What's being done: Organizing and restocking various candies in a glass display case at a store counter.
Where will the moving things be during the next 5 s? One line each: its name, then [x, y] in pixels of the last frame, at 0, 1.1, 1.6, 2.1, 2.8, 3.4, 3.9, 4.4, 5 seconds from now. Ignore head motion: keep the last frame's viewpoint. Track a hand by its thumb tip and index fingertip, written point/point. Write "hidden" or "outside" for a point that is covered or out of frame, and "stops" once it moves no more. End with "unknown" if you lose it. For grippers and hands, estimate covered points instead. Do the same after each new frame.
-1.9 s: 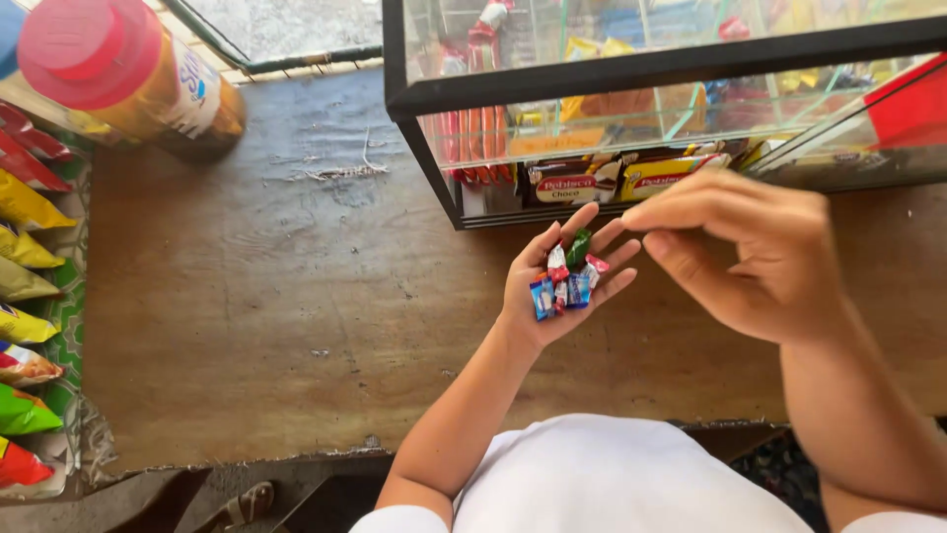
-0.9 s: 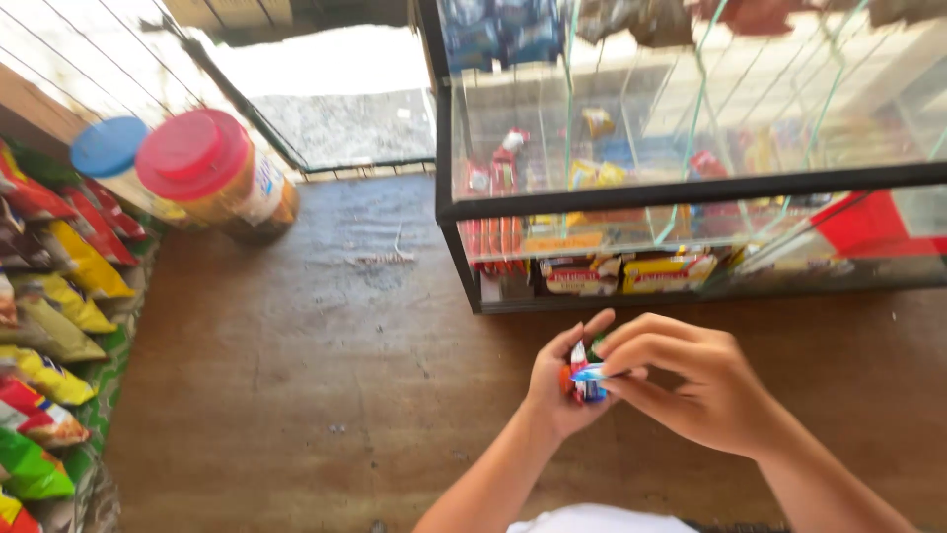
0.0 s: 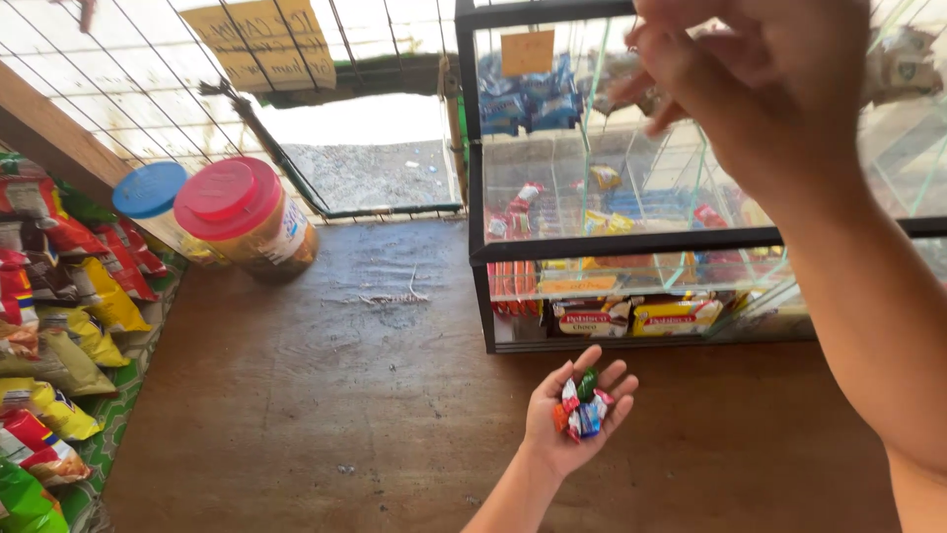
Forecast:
blue wrapped candy: [589, 419] [616, 428] [805, 142] hidden hidden hidden hidden hidden hidden
green wrapped candy: [586, 386] [613, 378] [599, 388] [591, 389] [629, 384] [668, 403] [686, 395] [758, 339] [768, 263]
red and white wrapped candy: [602, 401] [623, 401] [608, 413] [603, 412] [639, 411] [673, 431] [662, 428] [651, 436] [625, 438]
red and white wrapped candy: [570, 394] [593, 388] [582, 395] [573, 393] [607, 390] [643, 406] [636, 404] [624, 415] [601, 418]
red and white wrapped candy: [574, 423] [594, 421] [584, 426] [577, 426] [609, 423] [640, 440] [631, 436] [622, 446] [598, 448]
orange wrapped candy: [561, 416] [579, 410] [570, 416] [563, 416] [593, 411] [624, 426] [618, 422] [607, 433] [584, 435]
left hand: [570, 365]/[594, 350] [593, 354]/[629, 341] [581, 363]/[610, 352] [574, 367]/[603, 352] [608, 358]/[643, 345] [647, 368]/[689, 362] [642, 371]/[684, 368] [627, 382]/[662, 375] [606, 387]/[641, 380]
right hand: [660, 45]/[652, 35] [619, 435]/[626, 418] [796, 214]/[810, 190] outside [719, 402]/[710, 393] [713, 411]/[711, 394] [683, 407]/[693, 396] [768, 352]/[786, 333] [723, 311]/[784, 249]

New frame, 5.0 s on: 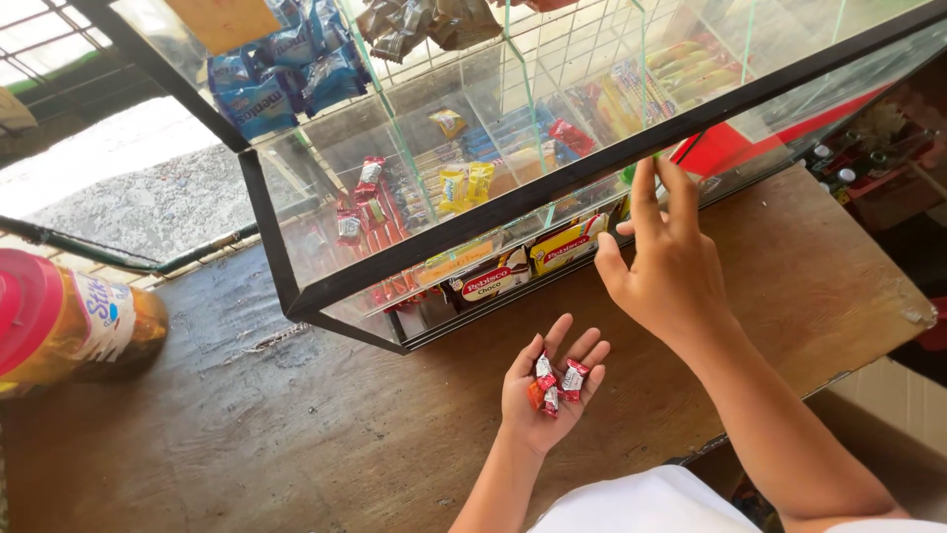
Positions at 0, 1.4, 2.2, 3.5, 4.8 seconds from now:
green wrapped candy: [632, 172] [650, 148] stops
red and white wrapped candy: [573, 379] [592, 349] [525, 323] hidden hidden
red and white wrapped candy: [545, 370] [560, 337] [547, 355] [545, 348] hidden
red and white wrapped candy: [552, 400] [566, 370] [558, 386] [565, 391] [558, 374]
orange wrapped candy: [536, 394] [548, 366] [541, 381] [539, 378] [527, 368]
left hand: [538, 339]/[567, 318] [547, 300]/[583, 278] [533, 327]/[558, 311] [525, 318]/[563, 293] [487, 319]/[539, 293]
right hand: [609, 234]/[640, 152] [611, 338]/[592, 315] [524, 341]/[530, 314] [559, 378]/[544, 365] [530, 345]/[498, 317]

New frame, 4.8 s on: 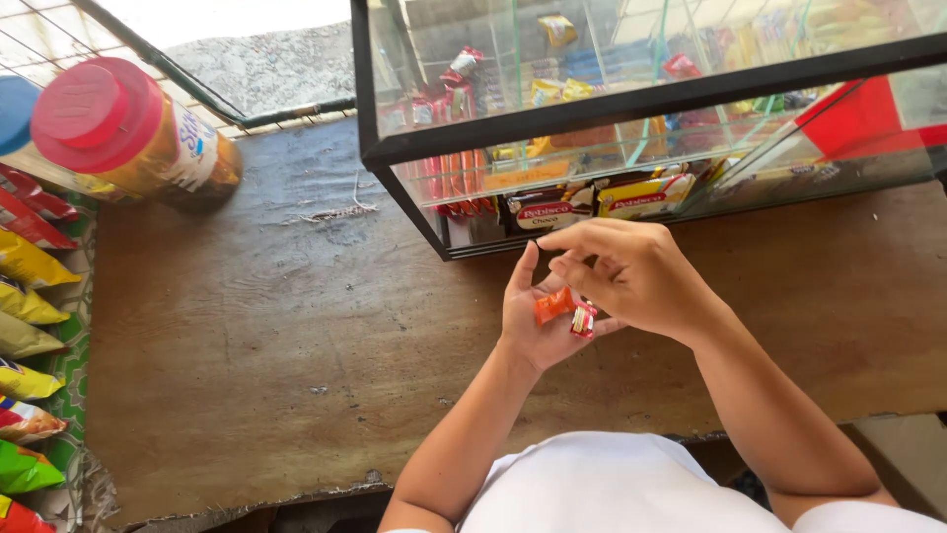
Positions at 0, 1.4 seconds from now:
right hand: [568, 274]/[544, 237] outside

